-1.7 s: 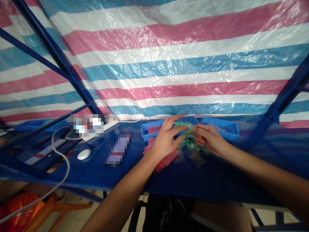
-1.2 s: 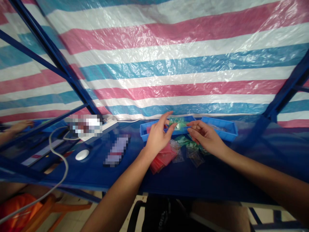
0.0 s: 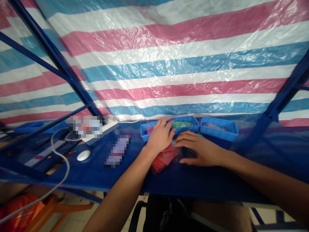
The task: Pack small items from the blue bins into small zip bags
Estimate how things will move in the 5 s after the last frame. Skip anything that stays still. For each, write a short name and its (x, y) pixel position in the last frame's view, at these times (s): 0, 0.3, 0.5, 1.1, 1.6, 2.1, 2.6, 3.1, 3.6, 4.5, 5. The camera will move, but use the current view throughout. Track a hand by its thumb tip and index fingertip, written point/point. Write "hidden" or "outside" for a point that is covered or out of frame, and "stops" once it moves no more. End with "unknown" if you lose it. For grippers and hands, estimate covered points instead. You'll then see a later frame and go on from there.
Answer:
small red zip bag: (167, 153) (165, 153) (165, 151) (168, 146) (182, 131) (187, 133) (185, 133) (187, 128) (185, 127) (183, 130) (184, 126)
left hand: (175, 130)/(176, 121) (173, 126)/(175, 121) (174, 127)/(176, 122) (176, 126)/(177, 122) (183, 132)/(183, 128) (184, 132)/(184, 129) (183, 130)/(181, 128) (180, 129)/(181, 123) (182, 129)/(184, 132) (191, 139)/(191, 132) (182, 128)/(184, 130)
right hand: (182, 163)/(175, 150) (180, 164)/(169, 164) (181, 163)/(171, 162) (180, 156)/(171, 154) (190, 131)/(191, 124) (189, 131)/(190, 122) (189, 130)/(190, 129) (191, 127)/(195, 128) (191, 127)/(187, 129) (189, 131)/(186, 131) (189, 131)/(189, 125)

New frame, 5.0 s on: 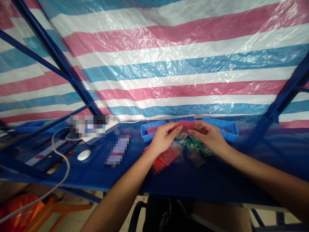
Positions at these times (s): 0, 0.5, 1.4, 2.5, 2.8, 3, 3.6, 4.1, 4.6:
small red zip bag: (185, 127) (187, 125) (188, 128) (159, 126) (159, 126) (156, 128) stops
small clear zip bag: hidden hidden hidden (175, 145) (175, 145) (175, 145) (175, 145) (178, 145) (183, 134)
left hand: (182, 129)/(184, 130) (187, 134)/(188, 130) (185, 131)/(182, 121) (153, 126)/(157, 121) (150, 125)/(156, 122) (153, 126)/(157, 123) (164, 128)/(163, 132) (170, 125)/(172, 125) (183, 137)/(186, 130)
right hand: (189, 132)/(189, 125) (191, 129)/(193, 130) (190, 129)/(189, 130) (189, 130)/(187, 131) (188, 132)/(187, 132) (188, 132)/(187, 133) (183, 165)/(175, 149) (186, 146)/(181, 146) (186, 137)/(185, 134)

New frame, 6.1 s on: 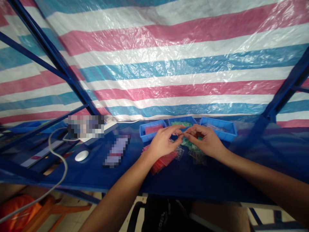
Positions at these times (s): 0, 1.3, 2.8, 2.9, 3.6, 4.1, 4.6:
small clear zip bag: (183, 134) (183, 132) (180, 130) (180, 130) (182, 132) (197, 122) (202, 125)
left hand: (182, 137)/(186, 129) (181, 137)/(187, 126) (181, 134)/(184, 127) (181, 134)/(184, 126) (180, 134)/(183, 132) (182, 139)/(184, 136) (185, 150)/(186, 142)
right hand: (186, 135)/(185, 135) (185, 136)/(188, 141) (186, 133)/(185, 131) (186, 134)/(185, 134) (185, 135)/(182, 132) (197, 122)/(196, 123) (203, 123)/(200, 122)

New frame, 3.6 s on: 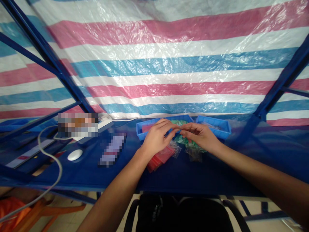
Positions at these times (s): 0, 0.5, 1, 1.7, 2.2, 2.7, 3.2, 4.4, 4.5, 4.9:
small clear zip bag: (179, 130) (193, 120) (199, 123) hidden hidden hidden hidden hidden hidden hidden
small clear zip bag: hidden (175, 151) (175, 151) (174, 146) (173, 144) (175, 133) (179, 132) (178, 133) (178, 133) (177, 130)
left hand: (177, 132)/(180, 129) (179, 137)/(180, 134) (182, 147)/(183, 140) (174, 142)/(180, 140) (168, 140)/(179, 136) (174, 130)/(180, 127) (180, 132)/(180, 125) (178, 139)/(181, 127) (177, 139)/(181, 126) (176, 136)/(178, 124)
right hand: (182, 133)/(179, 130) (194, 120)/(193, 121) (199, 122)/(197, 120) (185, 133)/(184, 131) (184, 135)/(182, 136) (181, 138)/(177, 126) (180, 137)/(180, 134) (180, 137)/(179, 131) (180, 137)/(179, 131) (181, 135)/(180, 130)

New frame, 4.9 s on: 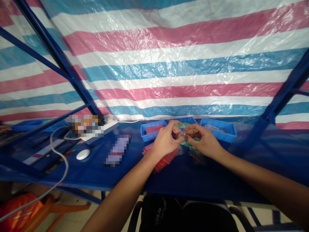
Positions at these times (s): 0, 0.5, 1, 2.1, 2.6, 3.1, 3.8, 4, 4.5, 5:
small clear zip bag: (181, 132) (182, 132) (183, 130) (185, 132) (185, 130) (186, 130) (204, 121) hidden hidden hidden
left hand: (180, 137)/(183, 126) (181, 133)/(184, 124) (182, 133)/(185, 125) (188, 137)/(186, 133) (185, 133)/(186, 133) (184, 132)/(184, 130) (187, 148)/(188, 138) (185, 147)/(187, 142) (185, 145)/(188, 141) (181, 141)/(186, 141)
right hand: (185, 137)/(184, 132) (186, 134)/(185, 130) (186, 134)/(187, 132) (188, 132)/(184, 132) (187, 133)/(186, 126) (188, 132)/(188, 125) (203, 121)/(201, 118) (200, 123)/(199, 120) (187, 138)/(183, 133) (188, 134)/(185, 132)

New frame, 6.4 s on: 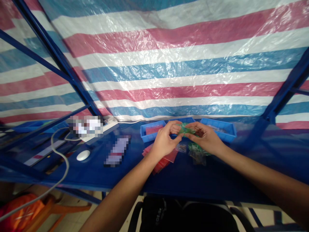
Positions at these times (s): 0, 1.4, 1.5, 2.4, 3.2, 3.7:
left hand: (185, 135)/(183, 125) (183, 132)/(182, 124) (184, 134)/(183, 123) (189, 143)/(190, 131) (184, 134)/(186, 125) (184, 136)/(187, 133)
right hand: (185, 136)/(186, 129) (187, 133)/(189, 138) (187, 133)/(188, 137) (190, 127)/(194, 135) (187, 132)/(189, 137) (189, 129)/(187, 131)

